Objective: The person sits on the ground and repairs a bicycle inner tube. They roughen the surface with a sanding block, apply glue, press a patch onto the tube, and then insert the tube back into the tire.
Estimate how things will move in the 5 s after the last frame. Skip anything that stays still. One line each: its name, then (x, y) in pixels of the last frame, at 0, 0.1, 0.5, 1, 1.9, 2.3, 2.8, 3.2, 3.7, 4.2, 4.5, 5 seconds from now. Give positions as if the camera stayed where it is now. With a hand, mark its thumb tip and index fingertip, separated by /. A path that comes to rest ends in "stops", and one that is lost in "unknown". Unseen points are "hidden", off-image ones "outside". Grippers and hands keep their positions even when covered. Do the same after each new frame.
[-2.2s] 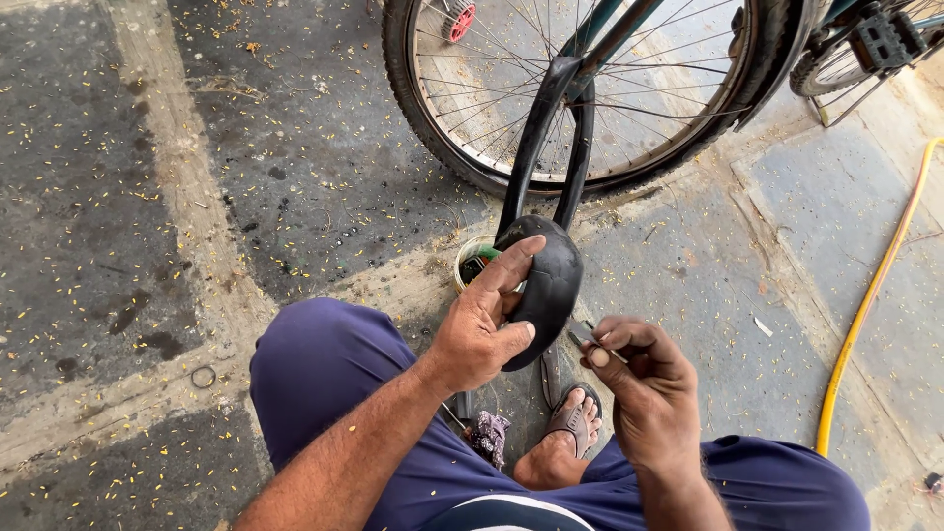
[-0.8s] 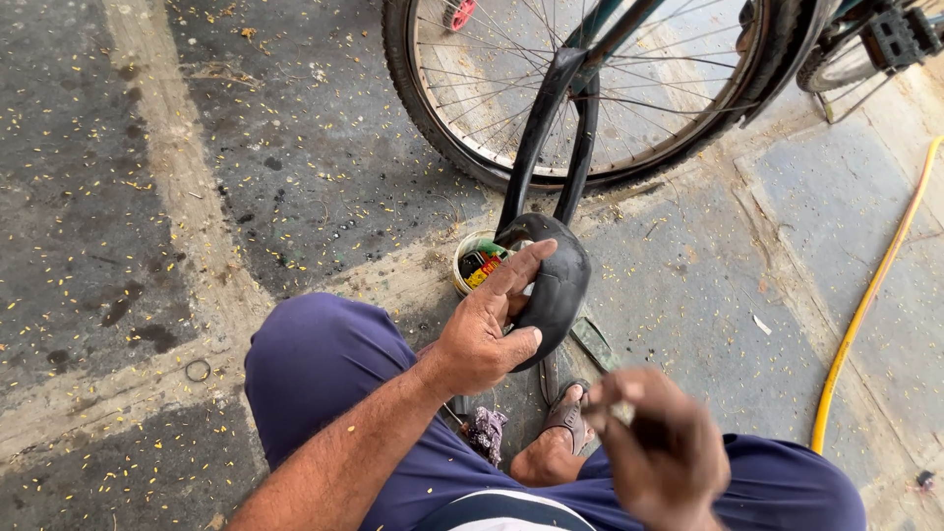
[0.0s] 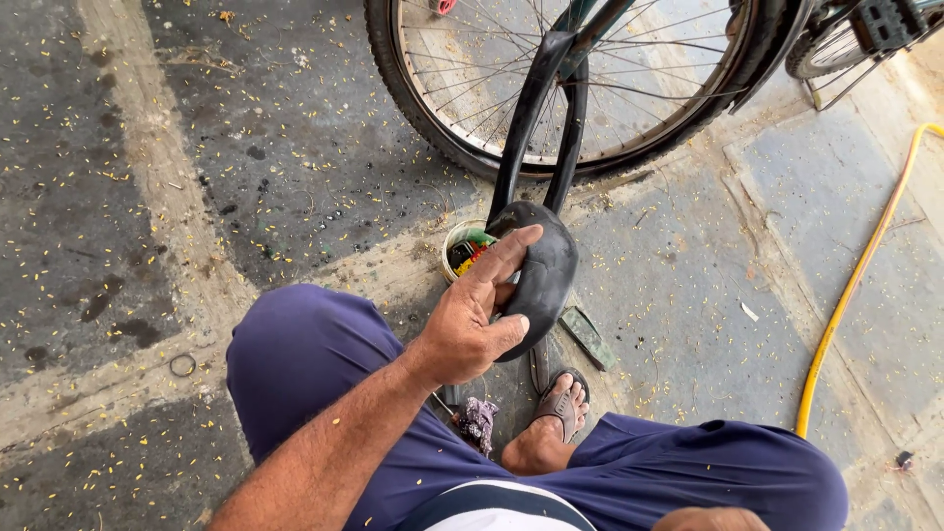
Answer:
black rubber inner tube: (544, 273) (544, 269) (547, 268) (559, 265) (571, 262) (572, 263) (561, 264) (561, 265) (562, 270) (514, 266) (501, 265) (539, 275)
small black rubber patch: hidden hidden (615, 424) (572, 317) (570, 304) (568, 303) (559, 298) (555, 302) (555, 301) hidden hidden hidden
left hand: (519, 326)/(536, 229) (519, 326)/(535, 230) (522, 325)/(535, 231) (526, 340)/(548, 242) (533, 347)/(562, 252) (531, 351)/(562, 253) (529, 343)/(548, 242) (529, 345)/(547, 241) (521, 355)/(545, 250) (508, 285)/(513, 250) (488, 256)/(497, 227) (522, 318)/(530, 215)
right hand: (656, 526)/(666, 521) (654, 509)/(664, 504) (647, 413)/(662, 403) (586, 336)/(586, 326) (584, 324)/(586, 317) (581, 323)/(583, 317) (601, 319)/(608, 313) (576, 291)/(600, 284) (551, 314)/(588, 288) (514, 302)/(536, 294) (485, 312)/(489, 289) (546, 324)/(546, 300)

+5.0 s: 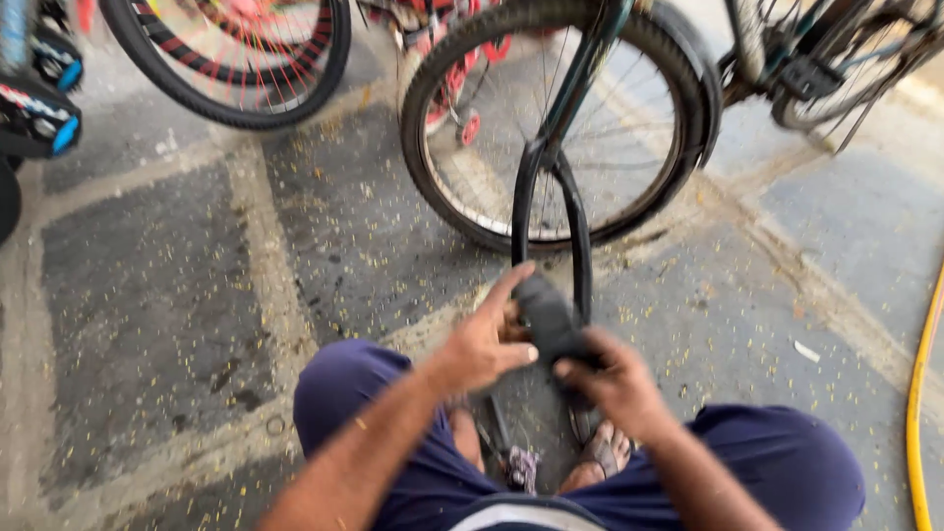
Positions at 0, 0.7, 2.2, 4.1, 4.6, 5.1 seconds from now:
black rubber inner tube: (549, 317) (625, 331) (588, 141) hidden (580, 184) (586, 189)
large metal scissors: (548, 402) (548, 402) (548, 402) (548, 402) (579, 332) (570, 50)
small white plastic tub of repair supplies: (492, 324) (496, 335) hidden (357, 344) stops
left hand: (531, 351)/(528, 266) (484, 331)/(470, 327) (566, 143)/(560, 131) unknown
right hand: (566, 364)/(565, 344) (661, 367)/(666, 372) (605, 150)/(612, 138) (578, 346)/(589, 355) (568, 392)/(591, 388) (634, 195)/(638, 170)

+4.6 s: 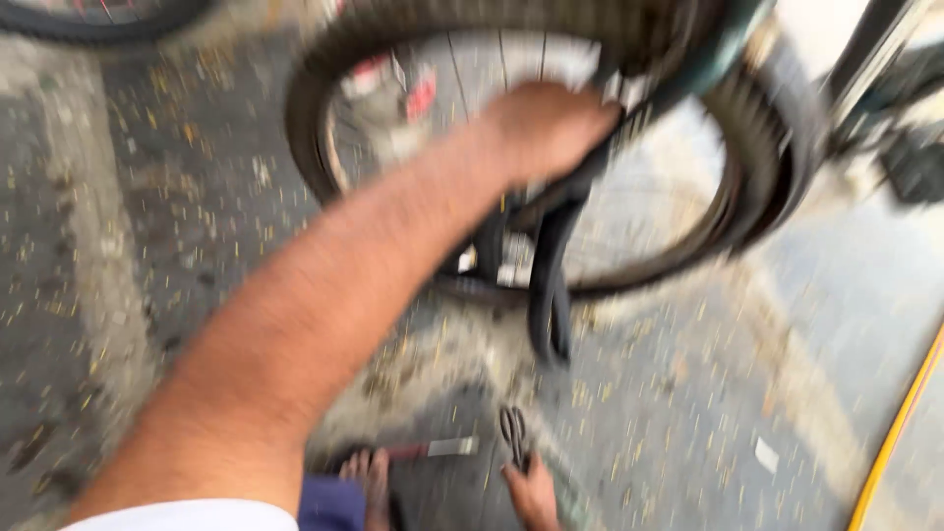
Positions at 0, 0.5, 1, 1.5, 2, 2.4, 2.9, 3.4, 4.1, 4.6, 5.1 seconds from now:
black rubber inner tube: (552, 243) (558, 244) (565, 232) (565, 228) (563, 233) (553, 261) (555, 257) stops
large metal scissors: (516, 442) (596, 265) (562, 310) (584, 312) (588, 310) (592, 235) (602, 237) (613, 239) (603, 242) (597, 257) (605, 283)
left hand: (607, 125)/(600, 127) (601, 148)/(600, 144) (609, 148)/(611, 149) (608, 156)/(608, 156) (604, 151)/(603, 150) (604, 152)/(609, 149) (601, 148)/(609, 148) (600, 145)/(607, 146) (599, 157)/(603, 150) (577, 168)/(584, 170) (578, 163)/(593, 158)
right hand: (499, 445)/(526, 434) (618, 270)/(631, 239) (595, 267)/(601, 250) (606, 259)/(618, 241) (606, 256)/(620, 242) (608, 249)/(625, 236) (614, 248)/(632, 242) (626, 251)/(642, 237) (616, 258)/(628, 249) (607, 258)/(618, 254) (609, 258)/(621, 258)

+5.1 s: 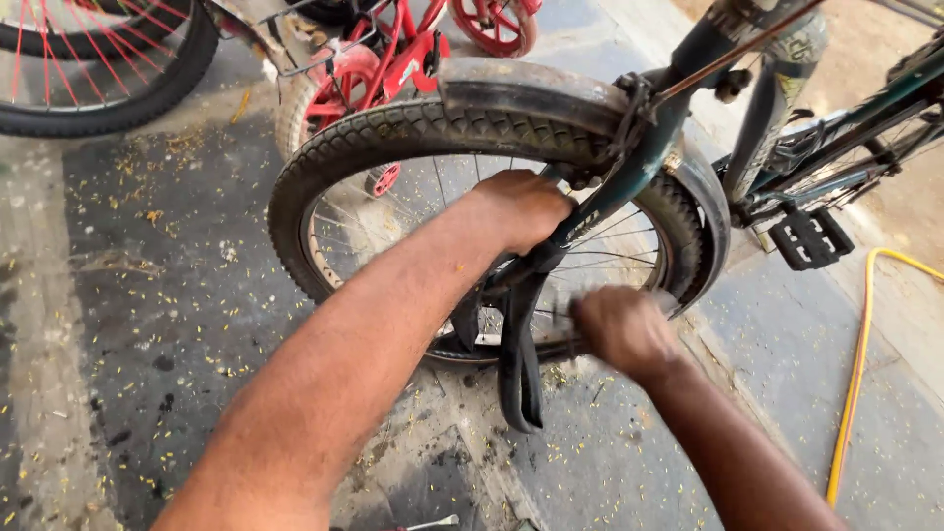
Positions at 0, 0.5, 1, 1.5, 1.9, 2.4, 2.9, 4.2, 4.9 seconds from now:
black rubber inner tube: (521, 313) (513, 307) (509, 305) (506, 306) (487, 281) (466, 278) stops
large metal scissors: (572, 342) (558, 349) (563, 353) (560, 345) (523, 363) (453, 359) (447, 357) (498, 338) (464, 349)
left hand: (536, 233)/(549, 228) (540, 238)/(559, 226) (527, 239)/(543, 227) (522, 239)/(541, 225) (468, 258)/(492, 218) (431, 231)/(461, 208) (420, 228)/(442, 207) (423, 228)/(445, 205) (432, 237)/(448, 209)
right hand: (572, 317)/(582, 317) (552, 315)/(564, 315) (566, 315)/(580, 309) (569, 327)/(575, 315) (554, 348)/(528, 336) (505, 319)/(492, 319) (495, 311)/(483, 312) (508, 307)/(490, 309) (501, 304)/(486, 308)

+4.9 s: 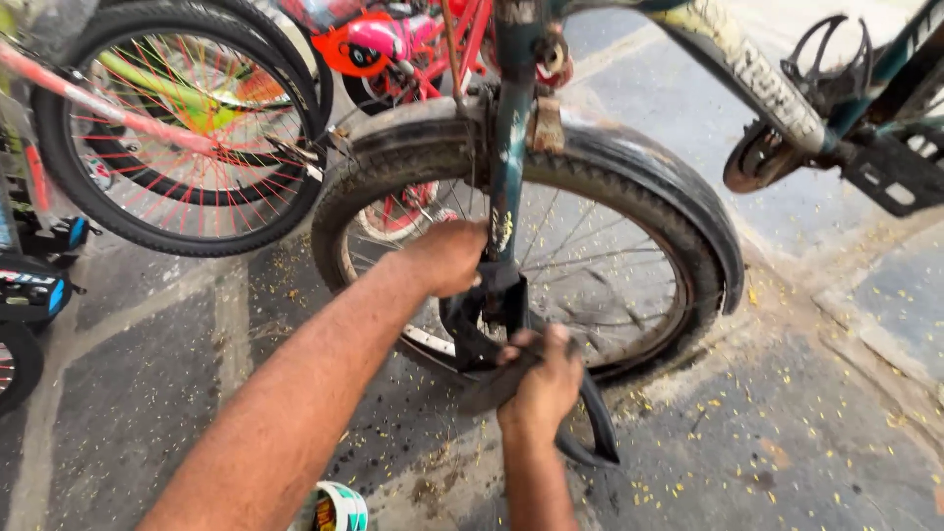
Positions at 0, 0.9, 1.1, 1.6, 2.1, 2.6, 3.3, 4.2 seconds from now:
black rubber inner tube: (509, 301) (477, 308) (500, 304) (486, 307) (488, 305) (496, 297) (515, 302) (513, 299)
large metal scissors: (513, 375) (515, 345) (494, 373) (509, 354) (504, 353) (496, 363) (510, 378) (511, 383)
left hand: (472, 270)/(486, 242) (493, 285)/(487, 261) (491, 285)/(490, 260) (493, 283)/(496, 262) (491, 282)/(491, 258) (492, 282)/(499, 264) (488, 284)/(487, 262) (480, 281)/(487, 257)
right hand: (546, 325)/(534, 331) (539, 328)/(529, 333) (530, 331)/(523, 331) (532, 331)/(523, 339) (528, 333)/(520, 340) (524, 335)/(519, 342) (545, 332)/(535, 343) (545, 332)/(527, 341)

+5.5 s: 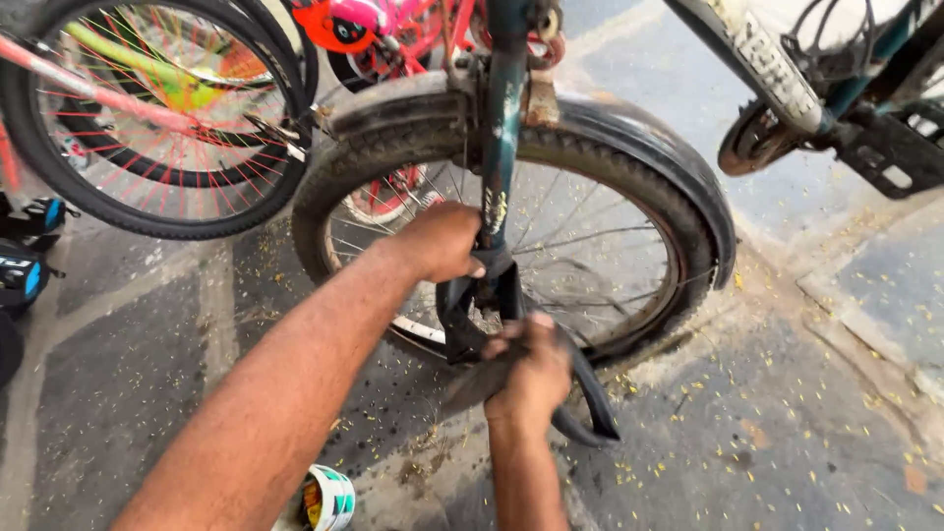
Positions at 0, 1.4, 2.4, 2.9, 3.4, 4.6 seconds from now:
black rubber inner tube: (501, 283) (495, 378) (500, 420) outside outside hidden
large metal scissors: (501, 366) outside (605, 521) stops
left hand: (477, 274)/(481, 245) (443, 395)/(441, 383) (504, 489)/(505, 495) (437, 496)/(455, 448) (428, 387)/(406, 377) unknown
right hand: (534, 314)/(522, 322) outside/(653, 519) (535, 498)/(527, 446) outside outside (562, 353)/(548, 341)

